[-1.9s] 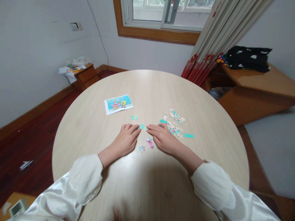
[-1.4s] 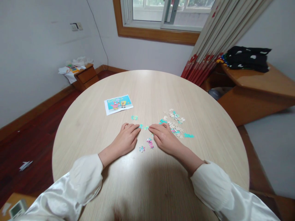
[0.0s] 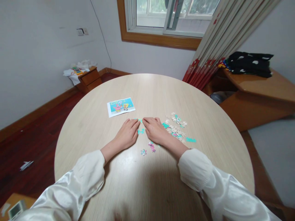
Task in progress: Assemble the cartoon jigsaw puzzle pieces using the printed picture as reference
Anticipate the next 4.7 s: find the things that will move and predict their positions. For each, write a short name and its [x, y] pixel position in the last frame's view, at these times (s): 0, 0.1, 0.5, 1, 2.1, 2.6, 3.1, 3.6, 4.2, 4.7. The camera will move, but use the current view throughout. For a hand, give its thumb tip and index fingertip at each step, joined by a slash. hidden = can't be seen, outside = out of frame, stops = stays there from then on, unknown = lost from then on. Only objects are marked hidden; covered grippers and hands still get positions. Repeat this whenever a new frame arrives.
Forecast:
teal patterned puzzle piece: [165, 125] [165, 125] [165, 125] [162, 125] [154, 124] [153, 125] hidden hidden [143, 134] [143, 134]
teal patterned puzzle piece: [167, 126] [167, 126] [167, 126] hidden [157, 124] [155, 125] hidden hidden [146, 134] [146, 134]
plain teal puzzle piece: hidden hidden hidden hidden hidden hidden hidden [161, 121] [154, 121] [148, 119]
left hand: [136, 130]/[141, 123] [136, 129]/[141, 123] [141, 129]/[143, 123] [140, 128]/[142, 123] [152, 134]/[154, 128] [151, 134]/[153, 129] [147, 137]/[150, 134] [147, 136]/[149, 136] [139, 128]/[141, 123] [140, 128]/[141, 122]
right hand: [147, 127]/[141, 123] [146, 126]/[140, 122] [171, 122]/[163, 118] [165, 126]/[160, 125] [162, 134]/[155, 132] [160, 130]/[153, 127] [164, 124]/[160, 122] [162, 118]/[161, 123] [158, 124]/[153, 123] [154, 125]/[149, 121]

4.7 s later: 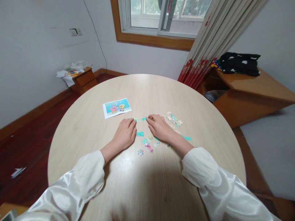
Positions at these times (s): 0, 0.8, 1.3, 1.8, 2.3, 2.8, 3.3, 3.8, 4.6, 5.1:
teal and pink puzzle piece: [140, 152] [140, 152] [140, 152] [140, 152] [140, 152] [140, 152] [140, 152] [140, 153] [140, 171] [138, 176]
joined pink puzzle pieces: [149, 147] [149, 147] [149, 147] [149, 147] [149, 147] [149, 147] [149, 147] [149, 147] [149, 164] [149, 172]
teal patterned puzzle piece: [142, 134] [142, 134] [142, 134] [142, 134] [148, 135] stops
plain teal puzzle piece: [144, 119] [145, 119] [128, 127] [127, 127] [127, 127] [126, 127] [130, 125] stops
puzzle piece with dark spot: hidden hidden [150, 121] [149, 121] [147, 121] [147, 124] [135, 127] stops
left hand: [136, 128]/[137, 123] [146, 130]/[145, 126] [130, 136]/[132, 133] [129, 140]/[131, 132] [148, 148]/[146, 134] [120, 135]/[127, 130] [126, 135]/[132, 128] [132, 156]/[141, 151] [129, 187]/[146, 175] [136, 145]/[145, 139]
right hand: [150, 125]/[145, 121] [162, 121]/[159, 122] [154, 120]/[151, 123] [156, 119]/[152, 121] [151, 123]/[147, 123] [148, 126]/[145, 126] [135, 128]/[135, 128] [154, 142]/[147, 138] [158, 185]/[143, 173] [157, 145]/[149, 137]

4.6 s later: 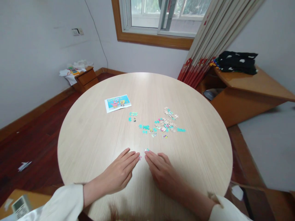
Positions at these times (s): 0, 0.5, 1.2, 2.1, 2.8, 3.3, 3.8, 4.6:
joined pink puzzle pieces: [147, 152] [147, 158] stops
small teal puzzle piece: [141, 126] [141, 127] [142, 129] [140, 133] [142, 136] [144, 139] stops
left hand: [130, 168]/[144, 157] [136, 134]/[143, 129] [136, 138]/[142, 133] [134, 139]/[141, 135] [137, 147]/[145, 140] [141, 138]/[146, 132] [143, 136]/[145, 135] [142, 131]/[144, 129]
right hand: [154, 167]/[142, 158] [155, 135]/[147, 128] [152, 135]/[146, 130] [153, 138]/[146, 135] [152, 137]/[146, 133] [151, 137]/[144, 133] [150, 135]/[144, 132] [147, 131]/[145, 128]

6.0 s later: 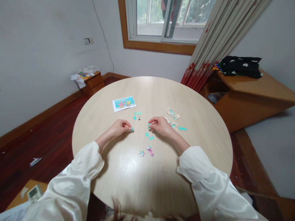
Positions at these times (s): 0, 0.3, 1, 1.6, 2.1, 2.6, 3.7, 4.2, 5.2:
yellow puzzle piece: hidden hidden [154, 132] hidden hidden [157, 134] [145, 126] [137, 130] [137, 130]
left hand: [133, 129]/[132, 129] [131, 127]/[132, 127] [134, 125]/[137, 126] [150, 143]/[150, 134] [148, 138]/[151, 135] [150, 141]/[153, 135] [136, 129]/[137, 134] [129, 125]/[128, 128] [131, 135]/[136, 134]
right hand: [147, 127]/[147, 124] [147, 125]/[146, 124] [159, 125]/[154, 125] [156, 135]/[153, 133] [157, 136]/[156, 134] [161, 135]/[158, 135] [146, 124]/[145, 125] [137, 132]/[139, 133] [152, 128]/[150, 129]

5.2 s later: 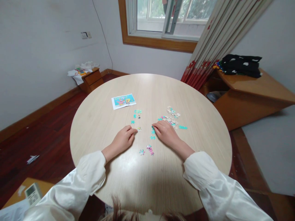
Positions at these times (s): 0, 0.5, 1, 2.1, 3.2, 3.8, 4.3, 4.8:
left hand: [132, 134]/[137, 133] [132, 136]/[139, 132] [133, 136]/[138, 133] [133, 134]/[140, 131] [147, 139]/[150, 140] [154, 137]/[153, 138] [158, 132]/[158, 134] [166, 136]/[166, 136]
right hand: [154, 127]/[152, 128] [154, 128]/[151, 128] [154, 128]/[152, 129] [158, 131]/[156, 132] [164, 131]/[158, 129] [170, 136]/[166, 135] [169, 138]/[168, 136] [172, 136]/[169, 136]

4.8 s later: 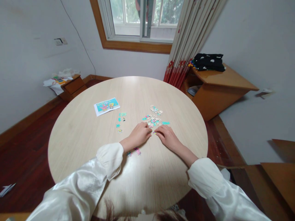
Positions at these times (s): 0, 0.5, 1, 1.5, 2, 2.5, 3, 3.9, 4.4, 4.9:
pink and yellow puzzle piece: [153, 133] [154, 132] [152, 129] [131, 113] stops
teal puzzle piece with pale back: hidden hidden hidden hidden hidden [151, 111] [146, 111] [136, 112] [134, 110] [136, 112]
left hand: [151, 134]/[151, 134] [151, 132]/[153, 133] [150, 128]/[151, 130] [113, 117]/[115, 118] [111, 116]/[113, 116] [104, 93]/[101, 96] [124, 91]/[121, 92] [137, 111]/[137, 112] [134, 111]/[133, 109] [127, 106]/[125, 108]
right hand: [156, 133]/[154, 133] [156, 133]/[155, 134] [152, 130]/[152, 131] [132, 113]/[132, 113] [144, 107]/[143, 107] [152, 113]/[150, 113] unknown

